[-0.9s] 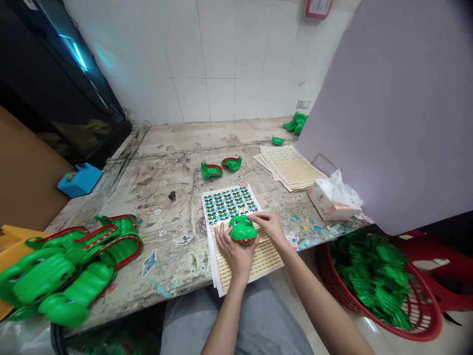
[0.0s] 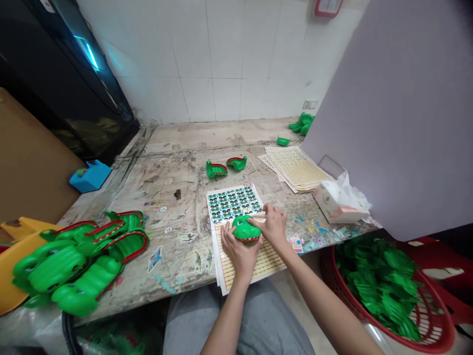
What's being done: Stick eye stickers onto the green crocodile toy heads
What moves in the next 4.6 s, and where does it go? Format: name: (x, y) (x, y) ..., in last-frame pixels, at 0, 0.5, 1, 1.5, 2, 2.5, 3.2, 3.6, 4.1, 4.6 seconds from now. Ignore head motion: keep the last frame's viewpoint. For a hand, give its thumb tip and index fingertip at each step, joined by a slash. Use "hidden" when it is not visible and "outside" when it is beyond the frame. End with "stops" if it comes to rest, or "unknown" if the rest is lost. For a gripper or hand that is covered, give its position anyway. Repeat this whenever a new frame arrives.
metal tweezers: (258, 215) (251, 209) (252, 210) (252, 212) (256, 217) (255, 234) (264, 220) (256, 208) (255, 207) (266, 218)
left hand: (258, 234)/(237, 228) (255, 235)/(233, 230) (255, 233)/(233, 229) (256, 234)/(233, 229) (256, 234)/(234, 230) (242, 235)/(234, 230) (248, 234)/(233, 230) (255, 234)/(234, 231) stops
right hand: (250, 216)/(260, 211) (247, 209)/(250, 210) (252, 209)/(253, 211) (250, 212)/(252, 213) (250, 218)/(253, 219) (243, 234)/(246, 226) (244, 230)/(265, 216) (253, 205)/(257, 208) (253, 207)/(257, 210) (260, 216)/(261, 218)

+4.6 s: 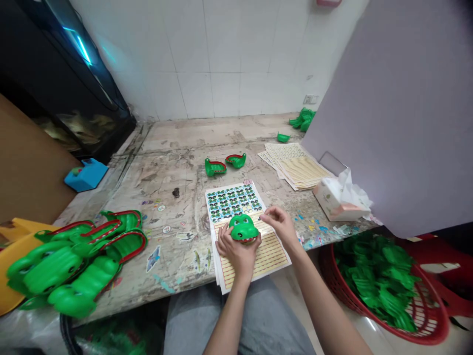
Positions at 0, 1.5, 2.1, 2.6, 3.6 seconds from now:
green crocodile toy head: (243, 229) (243, 226) (230, 226) (38, 247) (54, 247)
metal tweezers: (266, 215) (272, 216) (259, 217) (251, 217) (260, 212)
left hand: (255, 231)/(233, 227) (255, 232)/(234, 227) (233, 231)/(217, 227) (83, 242)/(23, 253) (217, 170)/(212, 168)
right hand: (259, 214)/(260, 216) (257, 224)/(271, 216) (249, 217)/(252, 212) (247, 221)/(247, 219) (258, 218)/(255, 216)

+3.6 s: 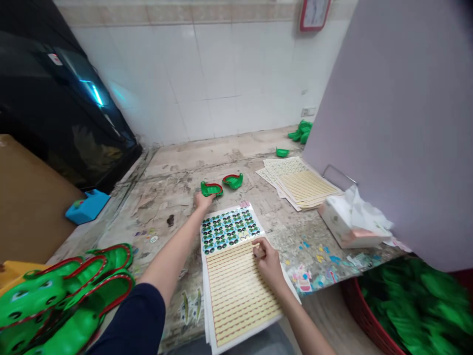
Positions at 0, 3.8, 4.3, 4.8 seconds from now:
green crocodile toy head: (211, 189) (211, 189) (211, 189) (194, 205)
right hand: (258, 251)/(255, 248) outside (193, 256)/(189, 244) (201, 211)/(199, 208)

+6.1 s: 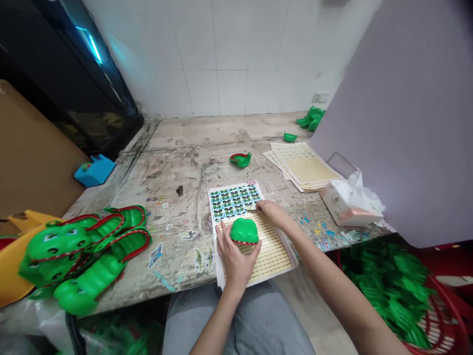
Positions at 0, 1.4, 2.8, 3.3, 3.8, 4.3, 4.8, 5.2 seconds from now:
metal tweezers: (253, 208) (243, 206) (250, 218) (249, 221) (248, 222) (250, 217) (254, 196) (248, 202)
right hand: (259, 210)/(258, 212) (238, 211)/(243, 209) (242, 221)/(249, 221) (241, 225)/(250, 224) (239, 224)/(250, 224) (242, 223)/(249, 215) (249, 196)/(248, 196) (243, 204)/(249, 207)

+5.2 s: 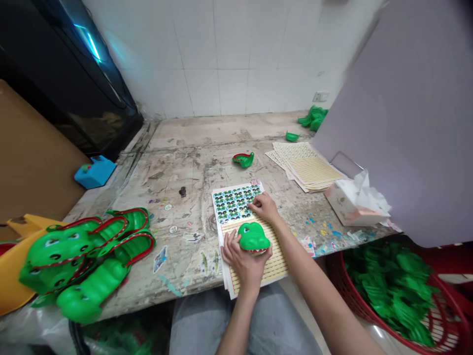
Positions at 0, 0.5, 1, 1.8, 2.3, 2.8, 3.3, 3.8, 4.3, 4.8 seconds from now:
metal tweezers: (253, 203) (253, 205) (252, 206) (265, 222) (255, 214) (246, 208) (250, 210) (251, 210) (264, 240) (264, 240)
left hand: (266, 243)/(242, 236) (267, 242)/(242, 236) (267, 242)/(242, 235) (267, 244)/(243, 235) (265, 242)/(243, 235) (268, 244)/(244, 236) (269, 243)/(245, 236) (269, 243)/(245, 237) (258, 244)/(245, 237) (257, 243)/(246, 237)
right hand: (248, 205)/(254, 207) (248, 206)/(255, 208) (248, 207)/(257, 206) (256, 226)/(257, 225) unknown

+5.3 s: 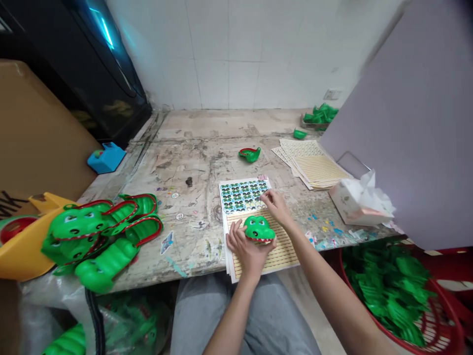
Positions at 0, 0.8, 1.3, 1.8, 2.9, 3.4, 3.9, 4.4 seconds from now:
green crocodile toy head: (259, 229) (259, 229) (259, 230) (258, 229) (257, 228) (258, 228) (65, 239) (84, 231)
metal tweezers: (265, 198) (259, 204) (274, 203) (285, 233) (281, 229) (285, 222) (269, 221) (265, 186)
left hand: (271, 236)/(249, 228) (271, 235)/(249, 228) (271, 235)/(249, 228) (267, 236)/(249, 228) (269, 235)/(249, 228) (267, 232)/(247, 225) (117, 224)/(43, 239) (111, 246)/(98, 235)
right hand: (262, 197)/(263, 201) (258, 204)/(261, 206) (266, 205)/(272, 209) (274, 232)/(273, 233) (270, 226)/(269, 230) (274, 220)/(271, 213) (269, 223)/(267, 218) (259, 188)/(258, 187)

